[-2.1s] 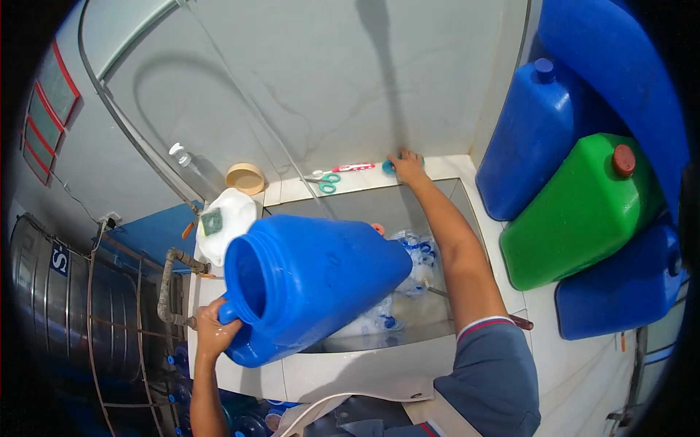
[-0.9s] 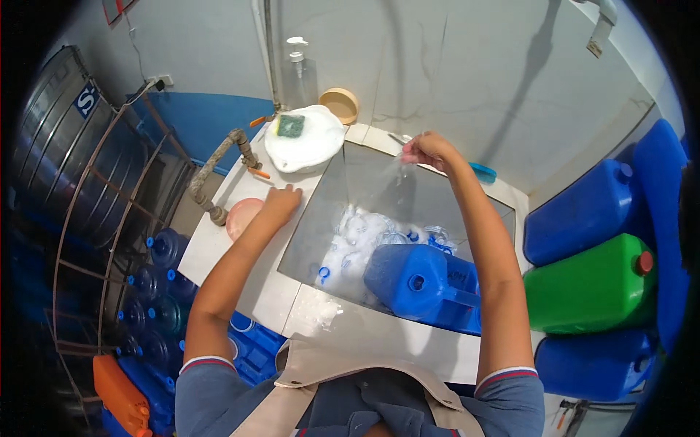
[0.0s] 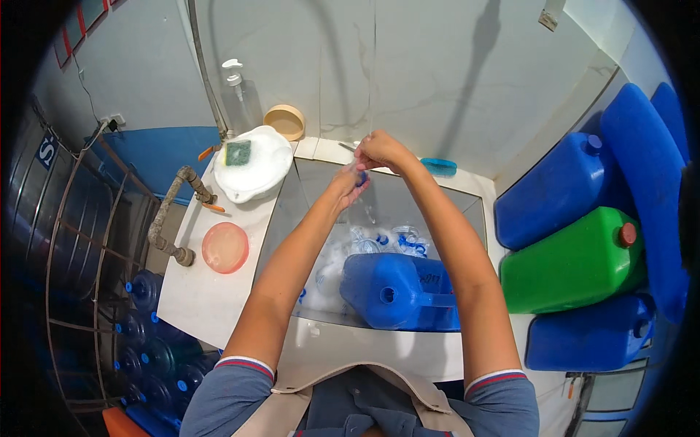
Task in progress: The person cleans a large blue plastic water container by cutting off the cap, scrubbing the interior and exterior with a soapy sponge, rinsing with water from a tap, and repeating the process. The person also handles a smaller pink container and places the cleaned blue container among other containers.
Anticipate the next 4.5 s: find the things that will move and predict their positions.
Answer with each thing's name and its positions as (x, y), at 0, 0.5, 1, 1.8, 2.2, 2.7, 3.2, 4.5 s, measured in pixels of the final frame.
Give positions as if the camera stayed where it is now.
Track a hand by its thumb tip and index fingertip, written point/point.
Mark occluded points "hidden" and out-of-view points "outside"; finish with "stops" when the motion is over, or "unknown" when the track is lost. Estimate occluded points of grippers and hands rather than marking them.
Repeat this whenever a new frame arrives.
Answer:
blue jerrycan with black writing: (401, 291) (401, 291) (401, 291) (401, 291) (401, 291) (427, 295) (428, 297) (414, 294)
small blue cap: (361, 178) (361, 174) (366, 174) (368, 176) (371, 226) hidden hidden (389, 294)
left hand: (359, 162)/(363, 163) (362, 156)/(367, 159) (362, 159)/(367, 159) (361, 156)/(366, 154) (376, 237)/(372, 221) (399, 281)/(369, 291) (391, 300)/(390, 280) (261, 260)/(241, 237)
right hand: (360, 146)/(357, 155) (359, 145)/(356, 152) (361, 145)/(358, 151) (363, 153)/(363, 155) (367, 161)/(364, 167) (415, 256)/(412, 252) (414, 257)/(413, 259) (421, 263)/(419, 262)

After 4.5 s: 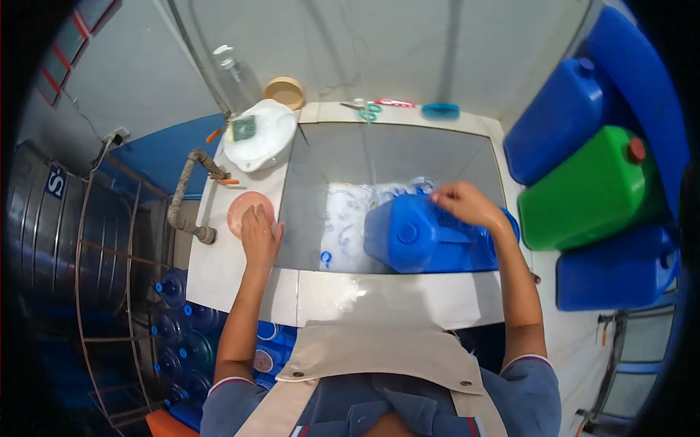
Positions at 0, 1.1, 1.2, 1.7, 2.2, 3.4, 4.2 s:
round pink lid: (249, 215) (349, 141) (358, 144) (356, 136) (346, 130) (348, 133) (358, 110)
left hand: (279, 225)/(257, 206) (341, 129)/(357, 139) (346, 135)/(354, 138) (363, 134)/(363, 129) (356, 160)/(357, 155) (355, 163)/(357, 157) (358, 140)/(360, 133)
right hand: (435, 201)/(433, 202) (353, 95)/(348, 98) (357, 97)/(352, 99) (354, 98)/(349, 101) (358, 97)/(355, 103) (356, 102)/(353, 107) (358, 119)/(357, 113)

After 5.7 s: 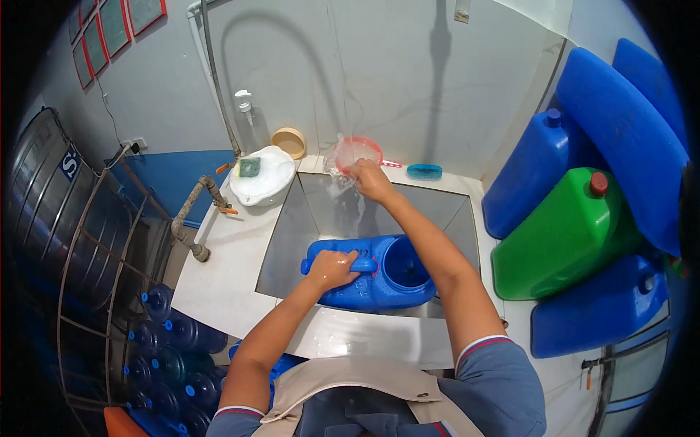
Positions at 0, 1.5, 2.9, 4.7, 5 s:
blue jerrycan with black writing: (370, 273) (384, 267) (603, 388) hidden hidden
small blue cap: (306, 265) hidden (639, 373) hidden hidden
round pink lid: (359, 156) (425, 220) hidden hidden hidden
blue jerrycan with dark blue lid: hidden hidden hidden (251, 424) outside
left hand: (357, 271)/(351, 260) (358, 236)/(358, 217) (563, 411)/(585, 366) (254, 426)/(252, 428) outside
right hand: (355, 176)/(346, 168) (472, 222)/(499, 205) (586, 406)/(587, 394) (244, 330)/(241, 308) (246, 334)/(249, 311)

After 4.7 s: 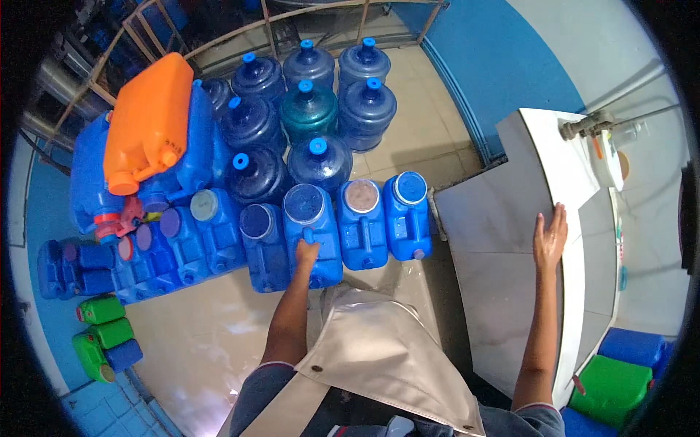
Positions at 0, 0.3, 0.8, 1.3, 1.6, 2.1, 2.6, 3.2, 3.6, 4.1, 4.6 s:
blue jerrycan with dark blue lid: (312, 238) (307, 223) (681, 180) (640, 267) (602, 266) (607, 251) (602, 265) (604, 289) (604, 287) (590, 257) (574, 248)
yellow and green sponge: (616, 154) (616, 154) (616, 154) (616, 154) (616, 154) (597, 143) (641, 266) (628, 301) (620, 279) (607, 251) (594, 254)
left hand: (314, 244)/(305, 242) (289, 223)/(279, 216) unknown
right hand: (542, 215)/(560, 204) (539, 219)/(551, 209) (579, 240)/(576, 230) (638, 303)/(637, 296) (644, 268)/(642, 263) (597, 142)/(602, 149) (630, 266)/(636, 261) (620, 296)/(620, 296) (612, 287)/(609, 283) (595, 255)/(603, 249) (572, 235)/(570, 229)

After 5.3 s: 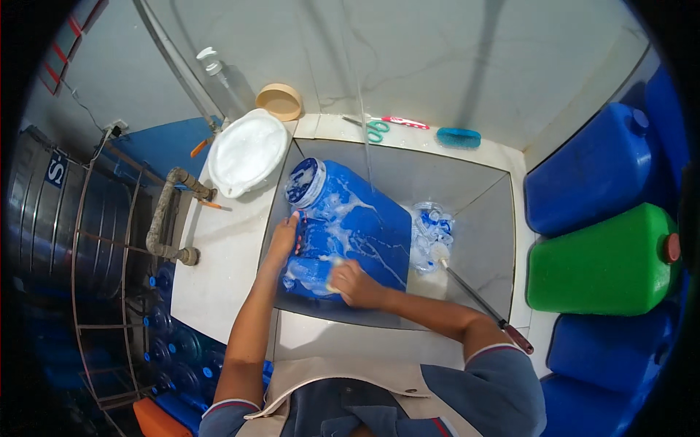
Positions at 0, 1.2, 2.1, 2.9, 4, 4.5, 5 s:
blue jerrycan with dark blue lid: (348, 235) (343, 244) (341, 247) (345, 246) stops
yellow and green sponge: (336, 275) (367, 232) (373, 262) (398, 282) (406, 253) (403, 258) (413, 232)
left hand: (296, 210)/(300, 224) (289, 226)/(289, 243) (283, 232)/(282, 246) (285, 225)/(287, 245) (285, 222)/(286, 245) (284, 222)/(285, 246) (284, 220)/(291, 246)
right hand: (343, 276)/(333, 270) (351, 236)/(364, 218) (358, 264)/(372, 250) (384, 260)/(384, 265) (381, 240)/(391, 251) (382, 245)/(398, 246) (391, 226)/(406, 219)

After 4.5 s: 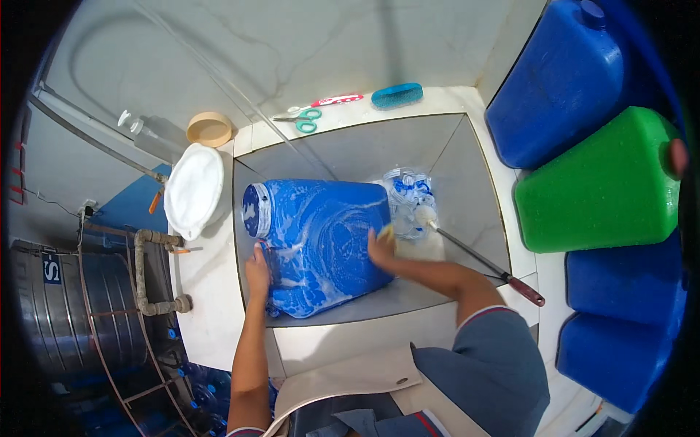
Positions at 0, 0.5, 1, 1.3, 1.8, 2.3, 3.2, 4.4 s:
blue jerrycan with dark blue lid: (322, 245) (323, 242) (337, 238) (342, 245) (364, 233) (374, 214) (345, 244) (321, 247)
yellow and green sponge: (386, 235) (383, 207) (386, 187) (365, 188) (392, 172) (421, 156) (324, 177) (371, 193)
left hand: (256, 242)/(266, 263) (253, 241)/(270, 262) (277, 262)/(277, 270) (280, 278)/(280, 282) (354, 228)/(345, 226) (374, 199)/(353, 144) (306, 254)/(295, 227) (260, 236)/(253, 223)
right hand: (361, 229)/(380, 224) (361, 209)/(375, 196) (384, 194)/(377, 187) (363, 191)/(355, 189) (409, 193)/(401, 200) (418, 157)/(413, 147) (345, 171)/(331, 168) (348, 205)/(357, 193)

